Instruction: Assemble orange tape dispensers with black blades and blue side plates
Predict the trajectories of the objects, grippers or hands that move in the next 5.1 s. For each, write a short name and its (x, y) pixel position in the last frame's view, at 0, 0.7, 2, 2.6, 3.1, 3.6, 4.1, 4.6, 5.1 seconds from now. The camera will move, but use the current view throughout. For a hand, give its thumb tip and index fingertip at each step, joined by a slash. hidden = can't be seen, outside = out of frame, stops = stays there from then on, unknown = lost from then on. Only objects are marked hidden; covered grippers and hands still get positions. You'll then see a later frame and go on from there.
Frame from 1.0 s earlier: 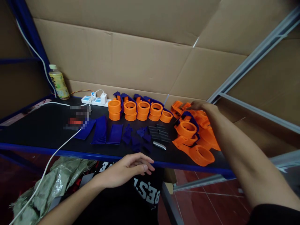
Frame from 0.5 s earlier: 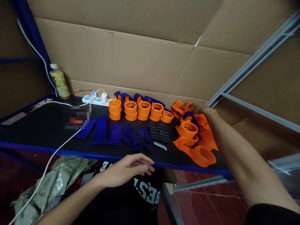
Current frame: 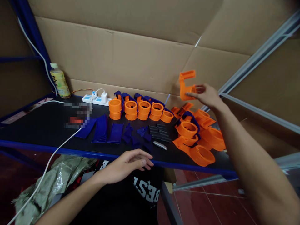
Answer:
orange tape dispenser body: (188, 87) (122, 151) (128, 165) (128, 167) (120, 160) (117, 160) (120, 162) (129, 160) (127, 161)
serrated metal blade: (160, 145) hidden (150, 142) (136, 138) (129, 132) (128, 132) (132, 134) (128, 132) (127, 131)
black plastic blade retainer: hidden hidden hidden hidden hidden hidden (159, 124) (140, 135) (127, 135)
left hand: (147, 161)/(153, 157) (122, 132)/(126, 127) (139, 145)/(140, 144) (136, 143)/(137, 141) (127, 134)/(130, 136) (125, 134)/(129, 135) (129, 137)/(132, 137) (131, 136)/(131, 135) (130, 137)/(129, 134)
right hand: (185, 93)/(194, 87) (143, 149)/(137, 144) (154, 143)/(154, 144) (143, 138)/(140, 134) (152, 139)/(148, 135) (157, 136)/(155, 133) (162, 124)/(159, 122) (143, 136)/(142, 132) (136, 141)/(128, 135)

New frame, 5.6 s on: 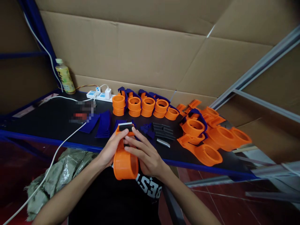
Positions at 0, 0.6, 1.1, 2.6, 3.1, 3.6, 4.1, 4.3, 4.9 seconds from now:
orange tape dispenser body: (125, 156) (122, 158) (117, 152) (120, 152) (125, 154) (123, 158) (122, 160) (122, 160) (124, 163)
serrated metal blade: (125, 124) (124, 124) (118, 119) (121, 122) (124, 125) (127, 127) (127, 127) (128, 127) (128, 130)
black plastic blade retainer: (126, 128) (126, 128) (121, 123) (124, 126) (127, 128) (127, 131) (127, 131) (128, 132) (128, 134)
left hand: (128, 130)/(130, 130) (124, 127)/(134, 139) (117, 123)/(127, 131) (122, 125)/(130, 132) (126, 127)/(135, 132) (128, 132)/(131, 138) (131, 135)/(131, 135) stops
right hand: (137, 152)/(125, 147) (144, 140)/(133, 130) (145, 135)/(135, 125) (140, 136)/(138, 129) (136, 131)/(132, 122) (134, 138)/(134, 126) (136, 140)/(136, 127) (136, 140)/(137, 127) (137, 143)/(136, 132)

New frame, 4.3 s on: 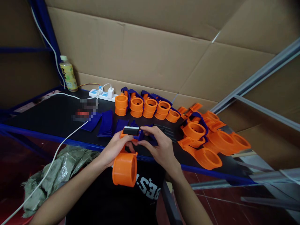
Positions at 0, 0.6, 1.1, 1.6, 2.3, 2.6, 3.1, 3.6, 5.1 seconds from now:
orange tape dispenser body: (125, 160) (127, 162) (129, 161) (134, 162) (122, 140) (105, 134) (118, 139) (128, 137) (132, 140)
serrated metal blade: (132, 128) (132, 130) (133, 130) (140, 137) hidden hidden hidden hidden (115, 128)
black plastic blade retainer: (131, 132) (132, 134) (132, 135) (142, 140) hidden hidden hidden hidden hidden
small blue side plate: (140, 135) (140, 138) (141, 140) (145, 143) hidden hidden hidden (114, 121) (122, 137)
long blue plastic guard: hidden hidden hidden hidden hidden (129, 128) (131, 125) (136, 120) (139, 132)
left hand: (136, 136)/(135, 136) (135, 137)/(135, 137) (137, 141)/(136, 135) (138, 146)/(142, 131) (110, 117)/(124, 115) (91, 107)/(109, 108) (108, 114)/(121, 109) (118, 120)/(119, 116) (132, 140)/(122, 121)
right hand: (140, 141)/(141, 128) (141, 143)/(141, 133) (143, 145)/(141, 132) (147, 158)/(145, 136) (134, 133)/(125, 129) (127, 120)/(131, 123) (129, 120)/(131, 121) (142, 120)/(141, 119) (143, 140)/(142, 136)

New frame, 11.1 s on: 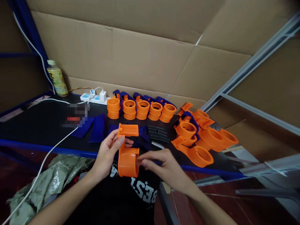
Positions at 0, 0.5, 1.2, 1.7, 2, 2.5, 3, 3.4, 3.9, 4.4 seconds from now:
orange tape dispenser body: (128, 152) (128, 157) (129, 166) (129, 167) (130, 172) (131, 175) (131, 180) (133, 178) (131, 176) (131, 173)
serrated metal blade: (158, 144) (158, 144) (156, 144) (156, 145) (154, 145) (148, 149) (144, 149) (150, 146) (149, 148) (140, 142)
left hand: (124, 135)/(127, 130) (128, 136)/(130, 132) (135, 144)/(137, 142) (135, 145)/(137, 143) (139, 150)/(141, 148) (140, 152)/(142, 151) (143, 158)/(143, 155) (141, 153)/(143, 151) (142, 153)/(143, 153) (139, 149)/(140, 147)
right hand: (142, 158)/(139, 161) (160, 145)/(159, 146) (160, 144)/(161, 146) (160, 145)/(160, 147) (155, 148)/(156, 149) (150, 150)/(151, 152) (147, 150)/(148, 152) (152, 148)/(153, 151) (150, 150)/(152, 151) (145, 142)/(144, 140)

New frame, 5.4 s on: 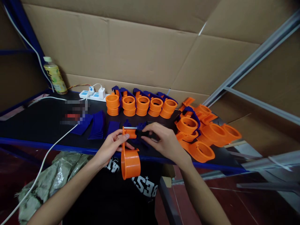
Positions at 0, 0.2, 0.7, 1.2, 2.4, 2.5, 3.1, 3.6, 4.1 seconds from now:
orange tape dispenser body: (130, 154) (130, 156) (123, 155) (121, 155) (117, 158) (118, 161) (117, 162) (113, 164) (119, 166)
serrated metal blade: (130, 128) (130, 129) (125, 128) (122, 128) (121, 126) (122, 128) (125, 129) (121, 127) (127, 131)
black plastic blade retainer: (142, 133) (131, 133) (125, 132) (122, 131) (121, 130) (123, 132) (125, 134) (122, 132) (126, 136)
small blue side plate: hidden hidden hidden (140, 127) (142, 131) (140, 129) (135, 137) stops
left hand: (130, 134)/(131, 133) (131, 135)/(131, 134) (125, 133)/(125, 134) (125, 132)/(123, 132) (117, 125)/(132, 133) (119, 126)/(133, 132) (122, 127)/(129, 132) (119, 125)/(130, 136) (122, 130)/(129, 136)
right hand: (145, 136)/(144, 132) (137, 135)/(134, 131) (134, 141)/(126, 136) (133, 145)/(124, 138) (144, 137)/(137, 128) (143, 132)/(139, 125) (137, 136)/(129, 134) (137, 142)/(133, 131) (139, 140)/(135, 129)

